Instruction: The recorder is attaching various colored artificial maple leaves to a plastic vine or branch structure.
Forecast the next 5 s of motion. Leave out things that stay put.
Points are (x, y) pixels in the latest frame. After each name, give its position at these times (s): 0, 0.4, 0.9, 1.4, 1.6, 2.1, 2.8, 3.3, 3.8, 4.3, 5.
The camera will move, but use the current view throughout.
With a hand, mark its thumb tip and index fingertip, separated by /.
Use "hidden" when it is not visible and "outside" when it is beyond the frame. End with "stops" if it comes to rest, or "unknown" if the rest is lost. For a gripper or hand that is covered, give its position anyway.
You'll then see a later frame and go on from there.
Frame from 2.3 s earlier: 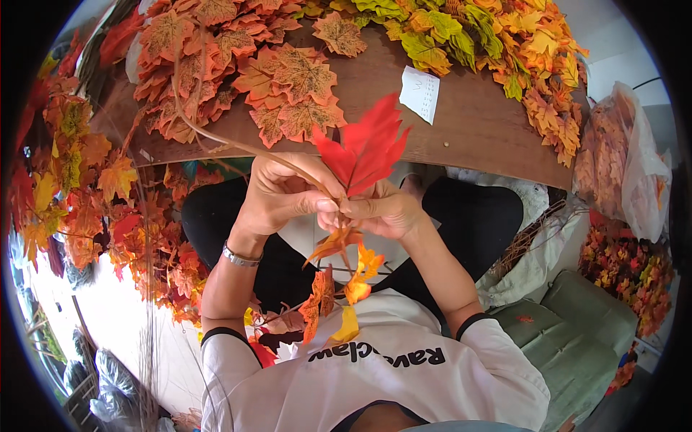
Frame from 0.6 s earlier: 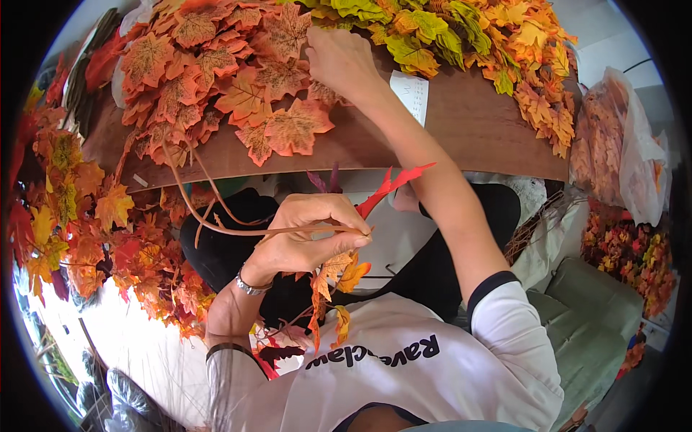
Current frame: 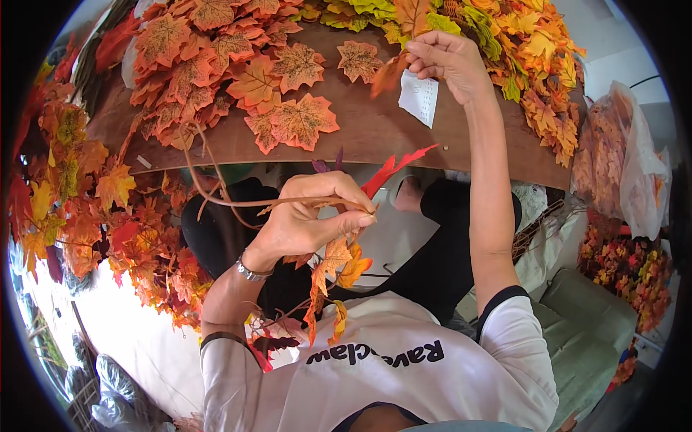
brown plastic vine with maple leaves: (324, 202) (344, 216) (345, 200) (344, 201) (343, 202) (332, 233) (337, 210) (324, 217) (223, 191) (215, 215) (222, 248)
red maple leaf sprig: (389, 171) hidden hidden hidden hidden (337, 137) hidden hidden hidden (235, 155) (228, 169)
speckled orange maple leaf pair: (402, 45) (384, 114) (321, 137) (321, 144) (316, 139) (322, 170) (333, 132) (327, 169) (188, 267) (118, 218) (93, 154)
left hand: (368, 221)/(368, 212) (361, 190)/(360, 186) (346, 177)/(349, 164) (345, 177)/(345, 165) (345, 178)/(348, 163) (334, 178)/(340, 172) (328, 167)/(332, 161) (302, 168)/(307, 157) (263, 233)/(261, 215) (269, 217)/(260, 210) (250, 238)/(250, 229)
right hand: (415, 47)/(411, 46) (415, 116)/(397, 108) (372, 142)/(347, 144) (370, 142)/(345, 149) (372, 139)/(345, 147) (371, 148)/(349, 153) (355, 159)/(345, 156) (358, 165)/(326, 155) (313, 210)/(301, 196) outside outside

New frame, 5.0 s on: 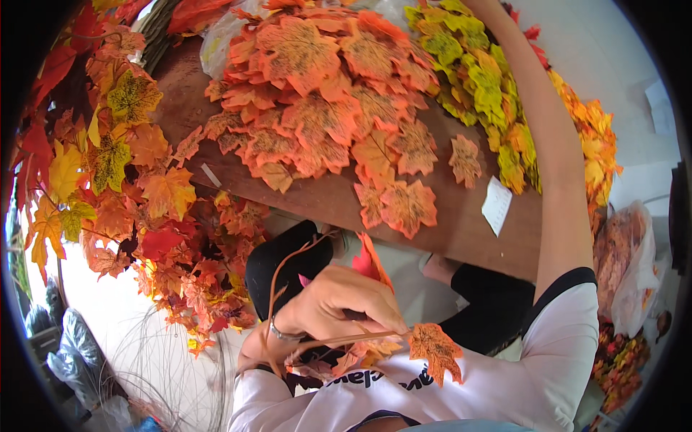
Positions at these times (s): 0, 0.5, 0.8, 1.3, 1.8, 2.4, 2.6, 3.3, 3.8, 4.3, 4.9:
brown plastic vine with maple leaves: (357, 338) (441, 257) (462, 275) (467, 282) (461, 279) (441, 302) (444, 310) (452, 310) (434, 314) (435, 325) (414, 398)
red maple leaf sprig: (368, 262) (420, 305) (435, 305) (444, 309) (441, 308) (431, 302) (436, 306) (432, 315) (434, 328) (411, 347) hidden
speckled orange maple leaf pair: (432, 350) (484, 295) (471, 298) (454, 322) (448, 320) (457, 310) (458, 317) hidden hidden hidden hidden
orange-yellow maple leaf pair: hidden (555, 197) (495, 235) (493, 235) (494, 236) (484, 270) (478, 289) (480, 268) (473, 284) hidden hidden
left hand: (391, 335)/(393, 328) (453, 272)/(451, 265) (465, 275)/(462, 269) (470, 280)/(466, 271) (469, 277)/(465, 266) (458, 263)/(461, 253) (457, 257)/(463, 243) (450, 254)/(462, 249) (457, 291)/(460, 290) (451, 324)/(457, 318) (371, 404)/(368, 402)
right hand: outside (565, 218)/(556, 211) (499, 256)/(491, 247) (491, 263)/(475, 264) (484, 269)/(476, 273) (458, 281)/(462, 275) (453, 296)/(456, 289) (470, 299)/(460, 294) (457, 300)/(447, 294) (479, 345)/(485, 331) (502, 387)/(497, 378)

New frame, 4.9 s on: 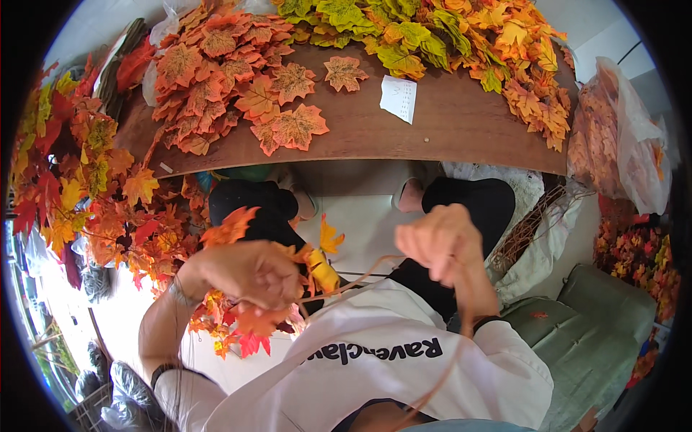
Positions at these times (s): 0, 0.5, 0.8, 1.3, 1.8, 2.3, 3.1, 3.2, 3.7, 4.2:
brown plastic vine with maple leaves: (319, 294) (313, 299) (315, 286) (272, 299) (341, 269) (360, 245) (355, 207) (351, 205) stops
speckled yellow-green maple leaf sprig: hidden hidden (418, 36) (418, 36) (411, 33) (438, 23) (366, 135) (366, 142) (392, 119) (396, 127)
left hand: (286, 310)/(286, 309) (295, 326)/(296, 320) (307, 325)/(312, 316) (280, 321)/(281, 312) (363, 270)/(364, 267) (380, 238)/(379, 238) (360, 170)/(359, 164) (361, 167)/(360, 158) (364, 164)/(354, 138) (362, 166)/(352, 139)
right hand: (448, 281)/(439, 269) (382, 246)/(377, 261) (346, 262)/(353, 285) (430, 58)/(426, 53) (428, 51)/(425, 46) (446, 15)/(445, 12) (398, 156)/(390, 141) (381, 157)/(374, 147) (386, 148)/(374, 143) (387, 159)/(375, 154)

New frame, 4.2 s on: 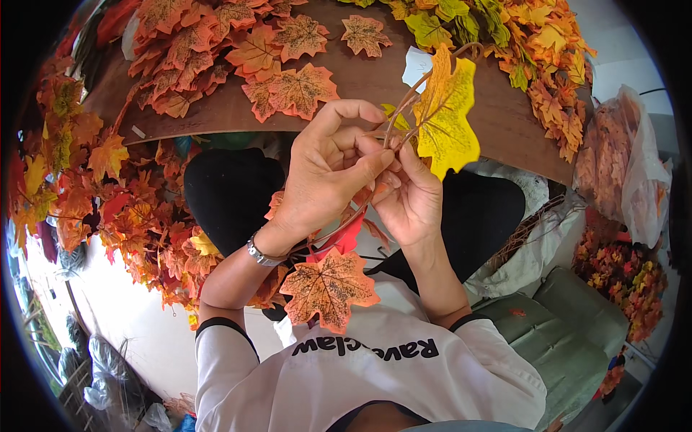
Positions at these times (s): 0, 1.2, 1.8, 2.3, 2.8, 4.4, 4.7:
brown plastic vine with maple leaves: (362, 205) (371, 212) (372, 204) (383, 204) (380, 204) (370, 198) (370, 198)
speckled yellow-green maple leaf sprig: (443, 117) (436, 147) (419, 173) (437, 191) (436, 177) (410, 112) (409, 113)
yellow maple leaf pair with red tips: hidden hidden hidden hidden outside (386, 73) (396, 70)
left hand: (387, 155)/(377, 119) (390, 151)/(390, 143) (383, 182)/(380, 159) (401, 198)/(395, 186) (402, 183)/(398, 175) (382, 154)/(377, 140) (384, 152)/(375, 133)
right hand: (415, 149)/(400, 140) (415, 170)/(382, 148) (462, 127)/(451, 127) outside (507, 0)/outside (409, 128)/(384, 130) (409, 133)/(385, 137)

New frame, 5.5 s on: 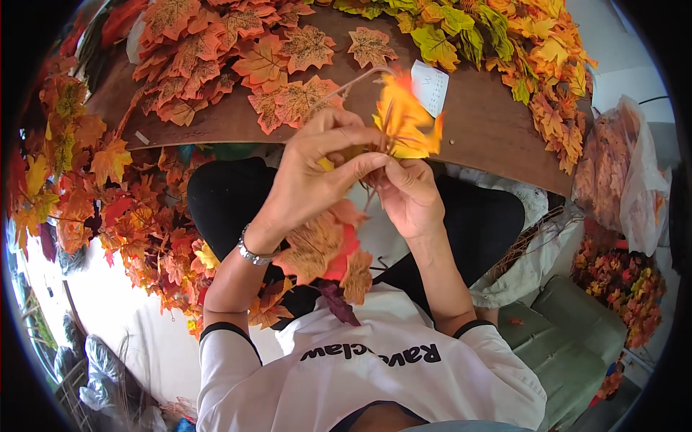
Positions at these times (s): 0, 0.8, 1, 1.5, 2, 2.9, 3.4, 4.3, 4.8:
brown plastic vine with maple leaves: (365, 203) (347, 228) (346, 216) (344, 230) (342, 224) (365, 217) (366, 213) (361, 206) (362, 207)
speckled yellow-green maple leaf sprig: hidden hidden hidden (406, 187) (399, 212) (410, 188) (399, 206) (399, 199) (396, 199)
yellow maple leaf pair with red tips: (407, 121) (350, 189) (356, 188) (367, 223) (331, 225) (360, 204) (346, 217) (346, 211) (347, 211)
speckled orange maple leaf pair: (338, 48) (338, 48) (338, 48) (328, 46) (368, 40) (441, 91) (369, 131) (356, 109) (359, 96)
left hand: (375, 155)/(378, 134) (349, 182)/(367, 153) (359, 191)/(356, 147) (374, 194)/(381, 189) (332, 180)/(346, 154) (369, 167)/(363, 152) (315, 182)/(332, 146) (340, 174)/(345, 137) (335, 175)/(343, 131)
right hand: (394, 165)/(380, 149) (417, 171)/(405, 152) (441, 179)/(434, 163) (345, 48)/(349, 44) (378, 46)/(380, 40) (452, 113)/(446, 102) (413, 133)/(393, 117) (398, 134)/(374, 132) (392, 146)/(370, 143)

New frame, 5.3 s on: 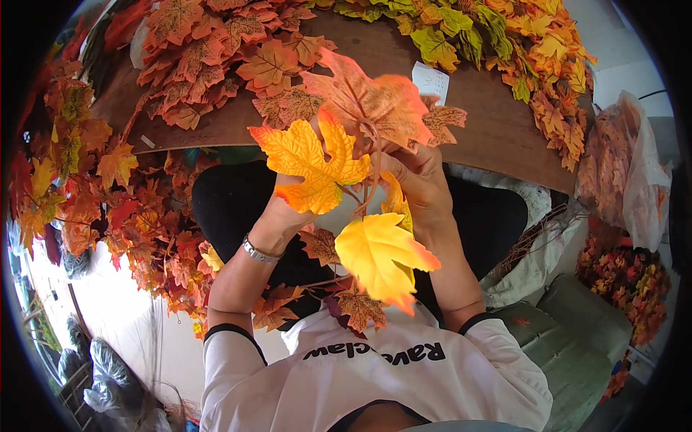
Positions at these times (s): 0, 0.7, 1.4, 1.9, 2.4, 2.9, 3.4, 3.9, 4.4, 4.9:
brown plastic vine with maple leaves: (364, 205) (365, 211) (344, 227) (298, 310) (263, 288) (276, 285) (307, 288) (346, 283) (374, 284) (352, 255)
speckled yellow-green maple leaf sprig: (396, 201) (381, 219) (366, 238) (271, 345) (254, 339) (247, 291) (283, 311) (299, 292) (324, 299) (308, 275)
yellow maple leaf pair with red tips: (348, 211) (365, 186) (332, 227) (259, 302) (263, 270) (283, 281) (313, 292) (351, 315) (386, 330) (383, 290)
speckled orange maple leaf pair: (384, 106) (395, 104) (391, 148) (291, 279) (144, 191) (297, 229) (324, 256) (378, 269) (408, 282) (388, 235)
left hand: (338, 174)/(336, 128) (361, 162)/(360, 140) (335, 198)/(341, 179) (248, 307)/(255, 297) (287, 305)/(309, 297) (243, 345)/(246, 333) (324, 235)/(324, 230) (382, 256)/(390, 255) (409, 270)/(421, 253) (372, 195)/(366, 181)
right hand: (382, 160)/(374, 149) (394, 159)/(399, 153) (450, 181)/(437, 173) (331, 287)/(323, 283) (286, 191)/(264, 183) (342, 232)/(336, 226) (360, 239)/(354, 234) (414, 252)/(411, 246) (405, 203)/(384, 198) (351, 157)/(335, 153)

